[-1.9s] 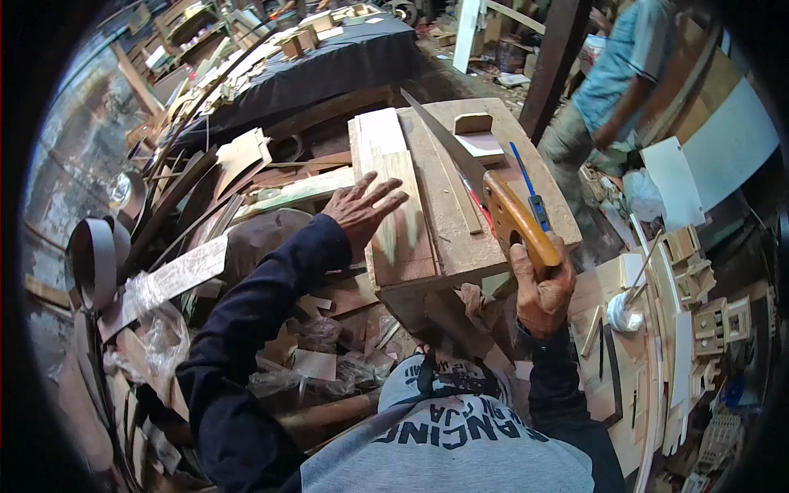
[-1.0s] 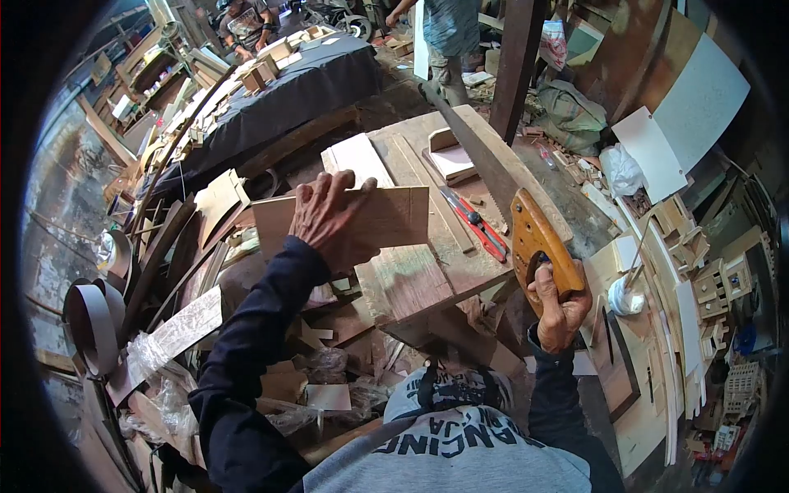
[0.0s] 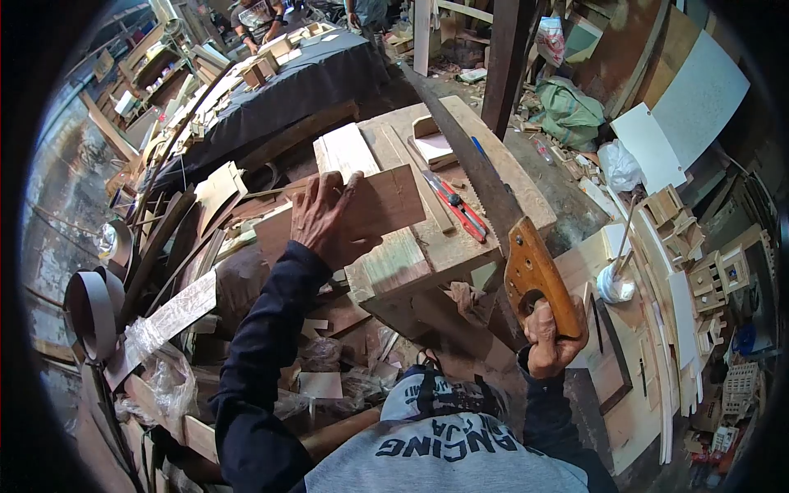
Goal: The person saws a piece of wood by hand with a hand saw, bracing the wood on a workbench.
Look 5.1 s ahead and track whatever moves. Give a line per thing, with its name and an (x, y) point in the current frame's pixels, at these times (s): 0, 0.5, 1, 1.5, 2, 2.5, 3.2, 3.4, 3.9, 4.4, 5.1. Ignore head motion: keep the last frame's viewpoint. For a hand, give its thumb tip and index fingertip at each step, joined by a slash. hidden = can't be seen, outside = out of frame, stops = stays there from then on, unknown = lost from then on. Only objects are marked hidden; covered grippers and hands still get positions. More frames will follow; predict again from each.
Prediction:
hand saw with wooden handle: (518, 229) (527, 288) (520, 318) (516, 330) (518, 340) (497, 332) (490, 328) (481, 310) (488, 337) (493, 316) (482, 327)
thin rectangular plywood board: (345, 216) (372, 237) (334, 256) (335, 261) (333, 256) (332, 253) (334, 253) (332, 251) (331, 248) (332, 253) (332, 254)
left hand: (370, 244)/(359, 174) (391, 253)/(389, 214) (408, 243)/(387, 209) (416, 243)/(398, 212) (412, 243)/(401, 213) (412, 236)/(399, 211) (415, 240)/(403, 215) (415, 241)/(403, 216) (415, 240)/(402, 216) (411, 235)/(397, 209) (414, 242)/(399, 213)
right hand: (545, 310)/(548, 308) (555, 360)/(563, 326) (545, 382)/(557, 344) (539, 395)/(556, 356) (538, 405)/(556, 369) (517, 390)/(530, 354) (507, 390)/(519, 349) (498, 375)/(509, 335) (506, 396)/(517, 362) (514, 376)/(519, 339) (495, 389)/(506, 350)

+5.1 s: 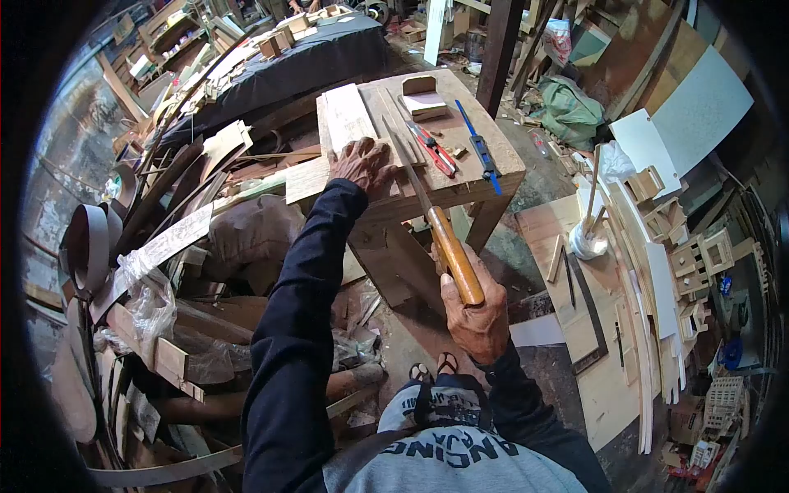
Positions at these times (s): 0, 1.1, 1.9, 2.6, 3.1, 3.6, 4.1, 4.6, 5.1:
hand saw with wooden handle: (434, 213) (428, 211) (428, 229) (433, 234) (431, 224) (421, 204) (410, 182) (421, 199) (410, 174)
right hand: (446, 281)/(457, 242) (442, 276)/(452, 239) (444, 298)/(457, 255) (454, 302)/(462, 262) (448, 294)/(453, 258) (440, 275)/(447, 234) (424, 244)/(426, 214) (441, 264)/(446, 230) (417, 235)/(426, 206)

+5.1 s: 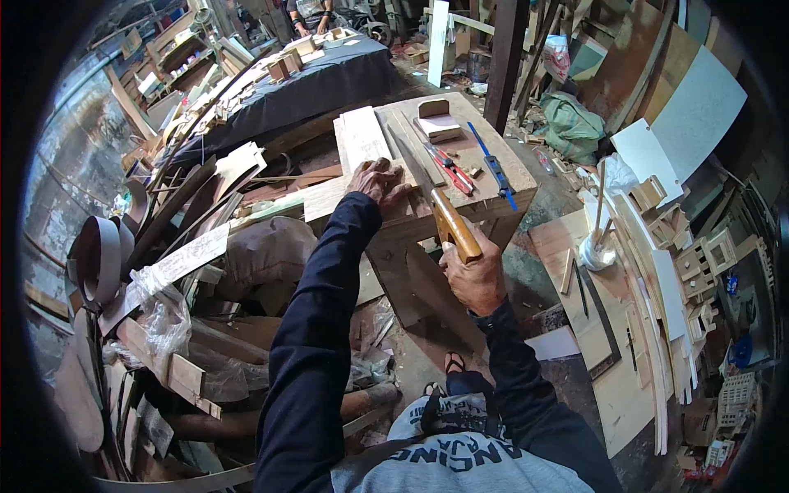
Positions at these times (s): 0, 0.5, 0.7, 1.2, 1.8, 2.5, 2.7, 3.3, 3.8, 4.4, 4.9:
hand saw with wooden handle: (436, 195) (450, 224) (454, 230) (456, 238) (440, 208) (434, 196) (450, 225) (451, 222) (441, 212) (453, 237) (443, 217)
right hand: (444, 251)/(451, 224) (451, 298)/(465, 261) (459, 294)/(470, 267) (465, 290)/(472, 264) (449, 259)/(456, 235) (443, 241)/(448, 221) (461, 278)/(464, 255) (462, 275)/(464, 250) (449, 264)/(454, 240) (467, 292)/(472, 261) (447, 268)/(454, 241)

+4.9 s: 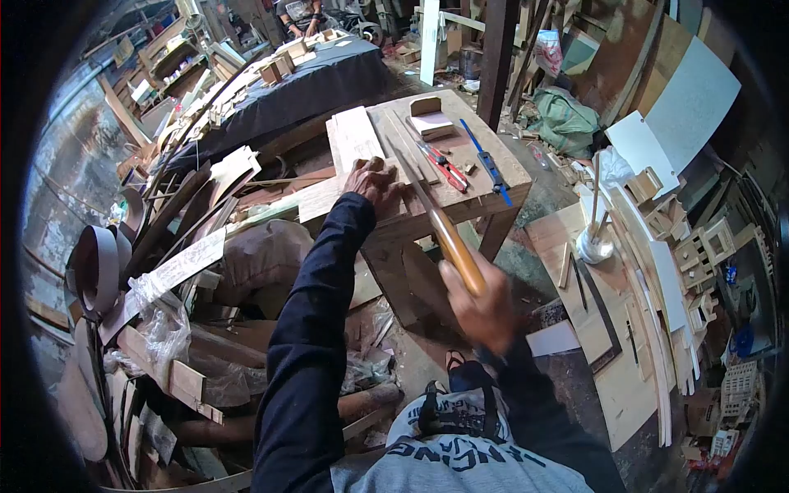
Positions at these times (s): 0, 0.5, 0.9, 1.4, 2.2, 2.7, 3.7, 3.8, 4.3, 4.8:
hand saw with wooden handle: (436, 214) (431, 199) (439, 207) (444, 226) (439, 216) (466, 254) (447, 222) (441, 212) (453, 236) (441, 210)
right hand: (442, 265)/(448, 238) (441, 248)/(449, 224) (453, 262)/(458, 239) (452, 279)/(461, 249) (452, 275)/(459, 246) (474, 308)/(481, 279) (458, 280)/(467, 248) (454, 270)/(464, 242) (464, 290)/(472, 263) (451, 264)/(458, 236)

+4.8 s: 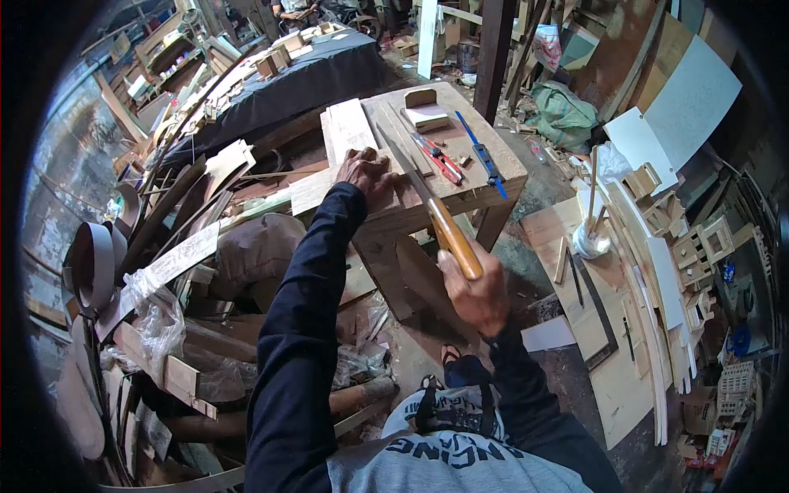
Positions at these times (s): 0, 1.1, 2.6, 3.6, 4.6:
hand saw with wooden handle: (433, 202) (446, 234) (430, 202) (434, 206) (434, 210)
right hand: (443, 258)/(450, 229) (458, 283)/(466, 250) (444, 260)/(452, 235) (445, 261)/(449, 236) (447, 266)/(455, 239)

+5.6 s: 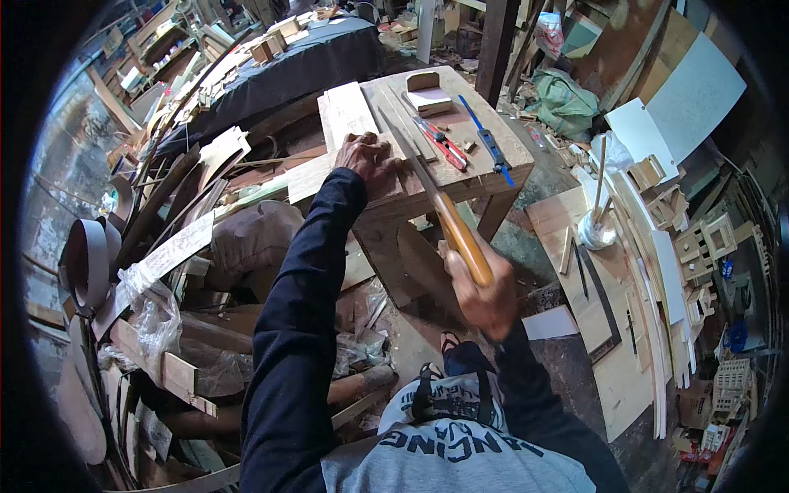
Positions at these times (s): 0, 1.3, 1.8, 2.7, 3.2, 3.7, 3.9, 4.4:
hand saw with wooden handle: (439, 197) (441, 199) (447, 213) (449, 215) (460, 225) (456, 218) (420, 159) (430, 170)
right hand: (452, 259)/(460, 228) (455, 257)/(459, 228) (461, 274)/(467, 245) (461, 270)/(468, 238) (467, 280)/(477, 244) (471, 279)/(482, 241) (429, 203)/(435, 180) (443, 226)/(448, 204)

